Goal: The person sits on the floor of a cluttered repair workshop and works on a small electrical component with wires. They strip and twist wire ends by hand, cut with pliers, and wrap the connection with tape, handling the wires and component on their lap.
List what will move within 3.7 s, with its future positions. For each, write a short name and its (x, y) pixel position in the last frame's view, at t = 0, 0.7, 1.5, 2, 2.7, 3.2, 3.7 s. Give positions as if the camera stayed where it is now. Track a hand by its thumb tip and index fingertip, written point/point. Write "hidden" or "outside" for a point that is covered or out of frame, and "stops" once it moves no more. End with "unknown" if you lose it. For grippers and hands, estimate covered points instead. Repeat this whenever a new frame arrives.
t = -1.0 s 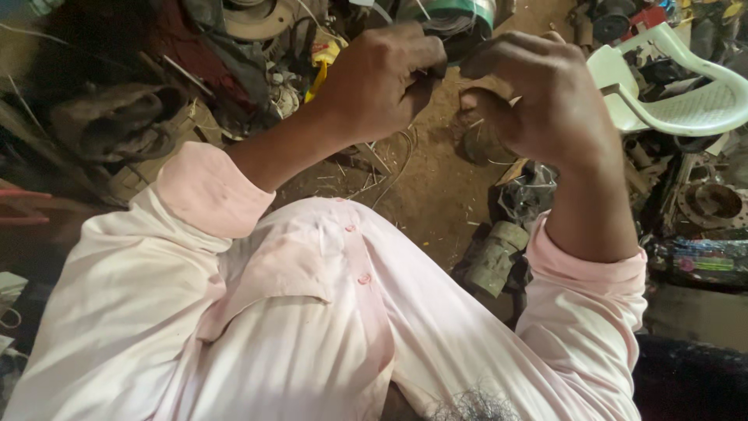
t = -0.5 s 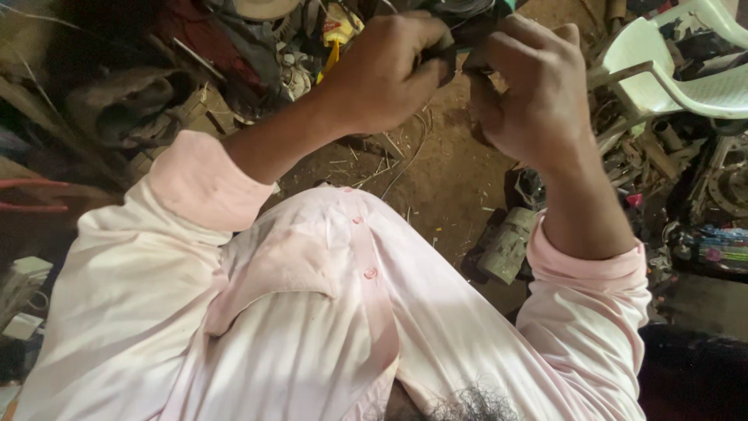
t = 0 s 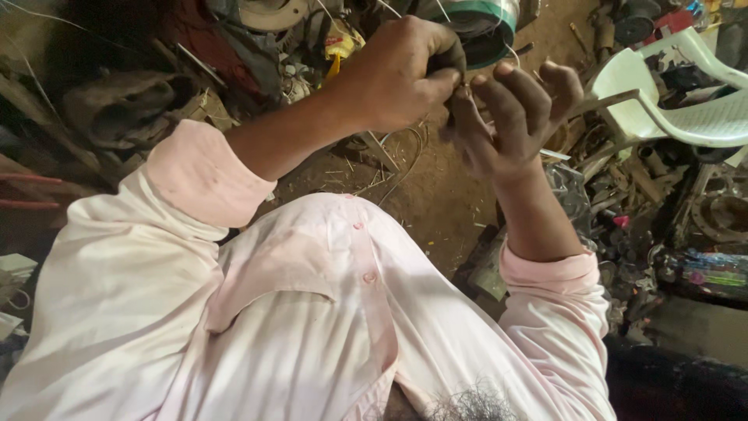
black electrical tape: (459, 80) (479, 39) (478, 60) (452, 60) (472, 39) (459, 62) (453, 54)
left hand: (452, 76)/(450, 72) (446, 87)/(469, 62) (451, 90)/(450, 76) (453, 76)/(454, 63) (447, 84)/(447, 60) (442, 73)/(437, 77) (428, 100)/(433, 68)
right hand: (460, 101)/(462, 95) (506, 59)/(501, 31) (484, 81)/(498, 65) (482, 90)/(483, 53) (499, 41)/(496, 25) (447, 84)/(458, 64) (474, 56)/(479, 44)

